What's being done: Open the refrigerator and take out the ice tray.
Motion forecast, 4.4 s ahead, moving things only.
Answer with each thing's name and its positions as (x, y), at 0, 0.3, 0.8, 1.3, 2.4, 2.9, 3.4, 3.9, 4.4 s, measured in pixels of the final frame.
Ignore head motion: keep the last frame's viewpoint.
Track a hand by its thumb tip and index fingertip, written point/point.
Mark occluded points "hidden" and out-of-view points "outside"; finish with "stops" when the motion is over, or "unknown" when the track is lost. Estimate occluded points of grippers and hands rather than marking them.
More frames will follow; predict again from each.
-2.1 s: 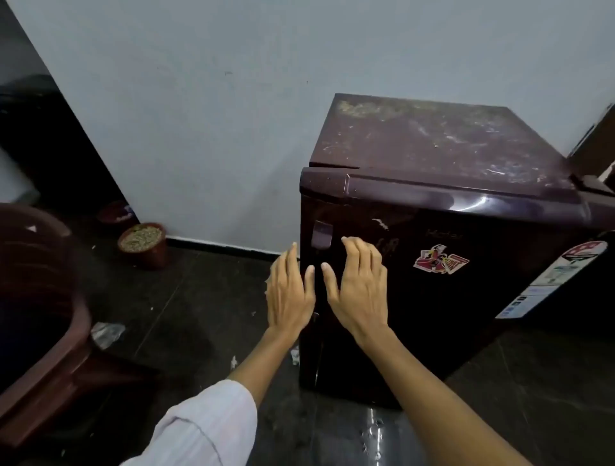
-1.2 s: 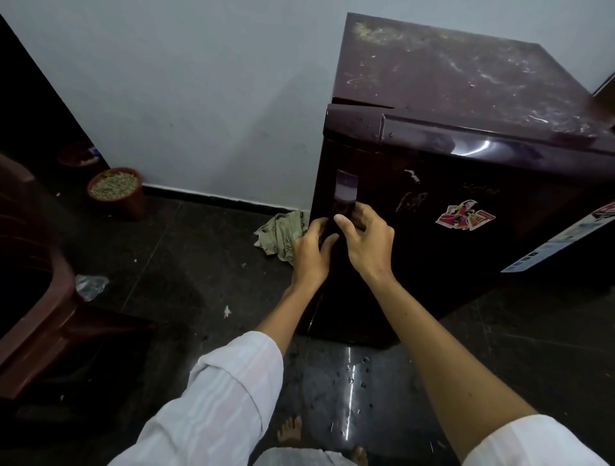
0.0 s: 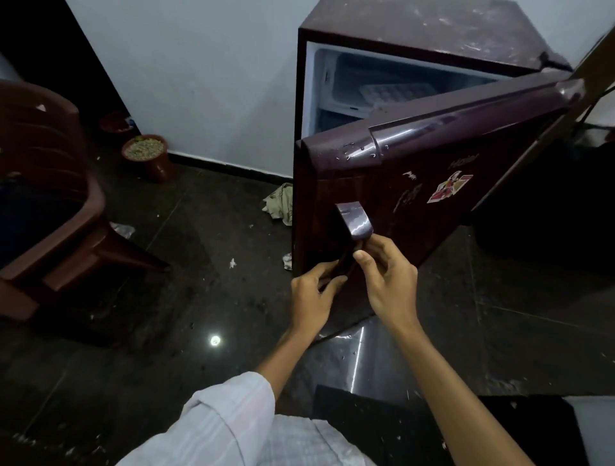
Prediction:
maroon refrigerator door: (423, 197) (436, 217) (447, 251) (499, 272) (535, 184) stops
white ice tray: (396, 93) (396, 93) (396, 93) (396, 93) (396, 93) (396, 93) (396, 93) (399, 95) (386, 103)
left hand: (342, 277)/(338, 260) (370, 327)/(373, 311) (385, 365)/(398, 347) (428, 409)/(451, 394) (350, 283)/(346, 257) (352, 155)/(349, 132) (371, 101)/(367, 102) (372, 94)/(362, 96) (353, 110)/(350, 107)
right hand: (358, 250)/(362, 235) (418, 315)/(429, 302) (435, 395)/(460, 378) (474, 415)/(528, 413) (367, 292)/(395, 268) (372, 168)/(398, 150) (398, 118)/(416, 100) (392, 113)/(404, 98) (395, 109)/(406, 101)

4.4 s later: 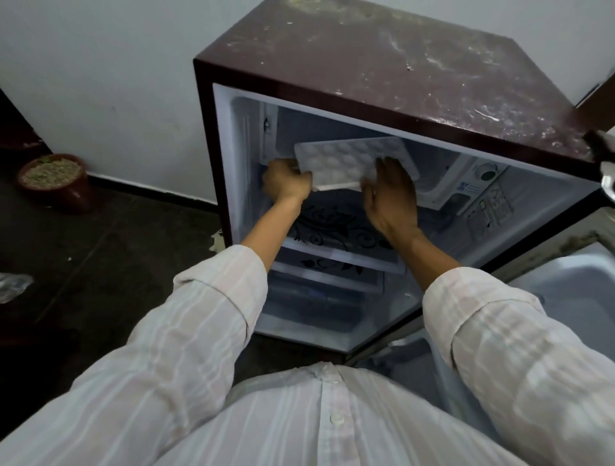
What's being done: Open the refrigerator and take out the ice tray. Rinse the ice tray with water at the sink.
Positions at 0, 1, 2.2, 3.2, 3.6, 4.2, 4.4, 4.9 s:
white ice tray: (354, 161) (183, 339) outside hidden hidden hidden hidden hidden
left hand: (306, 174)/(302, 168) (78, 388)/(77, 373) outside unknown
right hand: (366, 179)/(381, 164) (234, 314)/(245, 298) outside unknown

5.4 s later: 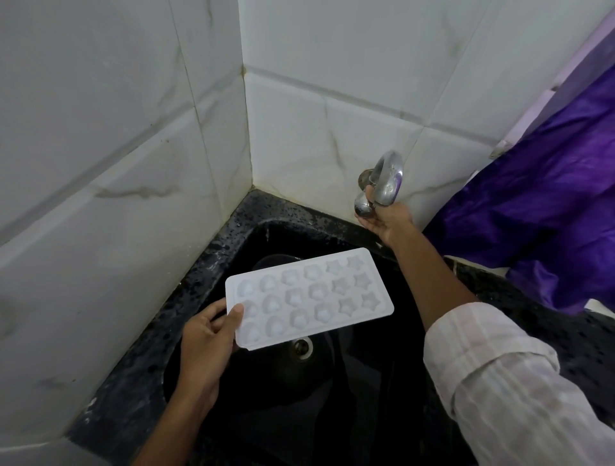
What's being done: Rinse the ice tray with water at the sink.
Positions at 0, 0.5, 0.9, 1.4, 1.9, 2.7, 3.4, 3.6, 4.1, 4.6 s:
white ice tray: (309, 298) (306, 296) (308, 290) (314, 280) (309, 279) (322, 283) (310, 271) (306, 263) stops
left hand: (242, 306)/(244, 296) (240, 306)/(240, 296) (242, 300)/(243, 290) (255, 287)/(254, 278) (257, 288)/(256, 279) (270, 301)/(265, 287) (256, 288)/(257, 273) (250, 278)/(252, 265) (249, 276)/(251, 262) (254, 277)/(253, 262)
right hand: (363, 194)/(366, 202) (364, 196)/(365, 203) (364, 196)/(365, 202) (370, 240)/(368, 234) (345, 259)/(354, 245) (360, 259)/(364, 241) (347, 249)/(354, 228) (348, 255)/(360, 240) stops

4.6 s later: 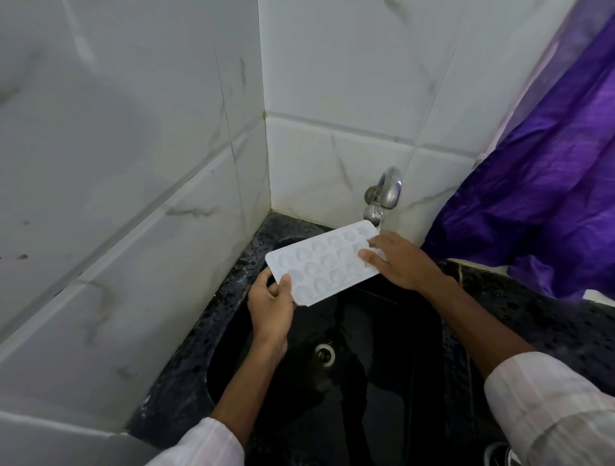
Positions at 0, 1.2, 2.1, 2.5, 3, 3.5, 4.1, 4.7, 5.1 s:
white ice tray: (326, 262) (327, 260) (322, 253) (326, 258) (329, 260) (329, 267) (325, 301) (346, 289) (353, 287)
left hand: (285, 276)/(283, 265) (279, 278)/(280, 267) (281, 273)/(280, 261) (283, 278)/(280, 265) (285, 279)/(284, 266) (281, 282)/(282, 270) (275, 305)/(272, 287) (288, 293)/(291, 273) (304, 286)/(311, 272)
right hand: (362, 251)/(368, 246) (371, 270)/(378, 254) (366, 257)/(366, 239) (370, 263)/(373, 247) (370, 271)/(373, 248) (372, 278)/(376, 260) (385, 306)/(388, 304) (405, 295)/(403, 294) (410, 285)/(411, 267)

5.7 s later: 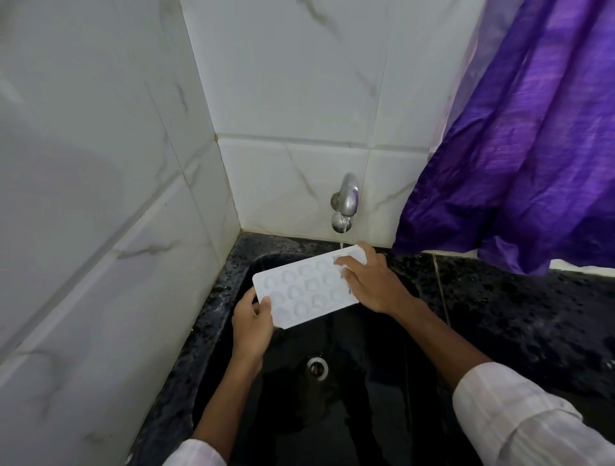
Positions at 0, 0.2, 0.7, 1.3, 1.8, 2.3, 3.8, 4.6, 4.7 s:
white ice tray: (313, 285) (316, 285) (316, 283) (315, 281) (312, 275) (310, 270) (310, 268) (303, 259) (305, 257)
left hand: (266, 298)/(275, 285) (269, 296)/(272, 281) (269, 295)/(274, 282) (270, 295)/(274, 280) (267, 294)/(271, 279) (266, 290)/(273, 277) (268, 287)/(271, 274) (259, 282)/(258, 270) (261, 281)/(259, 270)
right hand: (347, 269)/(337, 262) (346, 266)/(342, 260) (344, 264)/(340, 257) (345, 260)/(339, 252) (352, 261)/(351, 248) (344, 260)/(339, 255) (341, 260)/(338, 252) (338, 267)/(348, 243) (339, 268)/(349, 243)

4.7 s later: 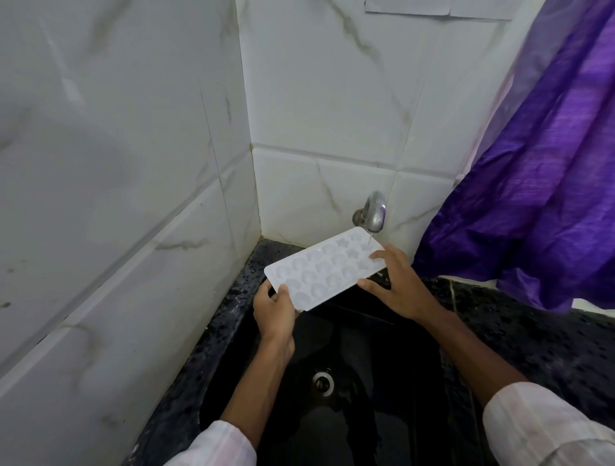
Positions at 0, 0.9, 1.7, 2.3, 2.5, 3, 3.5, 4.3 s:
white ice tray: (326, 268) (324, 269) (327, 269) (332, 272) (334, 275) (336, 315) (349, 306) (357, 294)
left hand: (282, 286)/(280, 275) (280, 287)/(280, 276) (282, 287)/(284, 276) (286, 289)/(287, 277) (286, 292)/(287, 279) (279, 316)/(282, 303) (292, 306)/(293, 297) (276, 299)/(279, 291)
right hand: (359, 282)/(370, 258) (356, 280)/(357, 267) (361, 284)/(361, 267) (362, 293)/(366, 273) (366, 298)/(367, 277) (388, 311)/(387, 306) (401, 314)/(406, 314) (426, 300)/(424, 297)

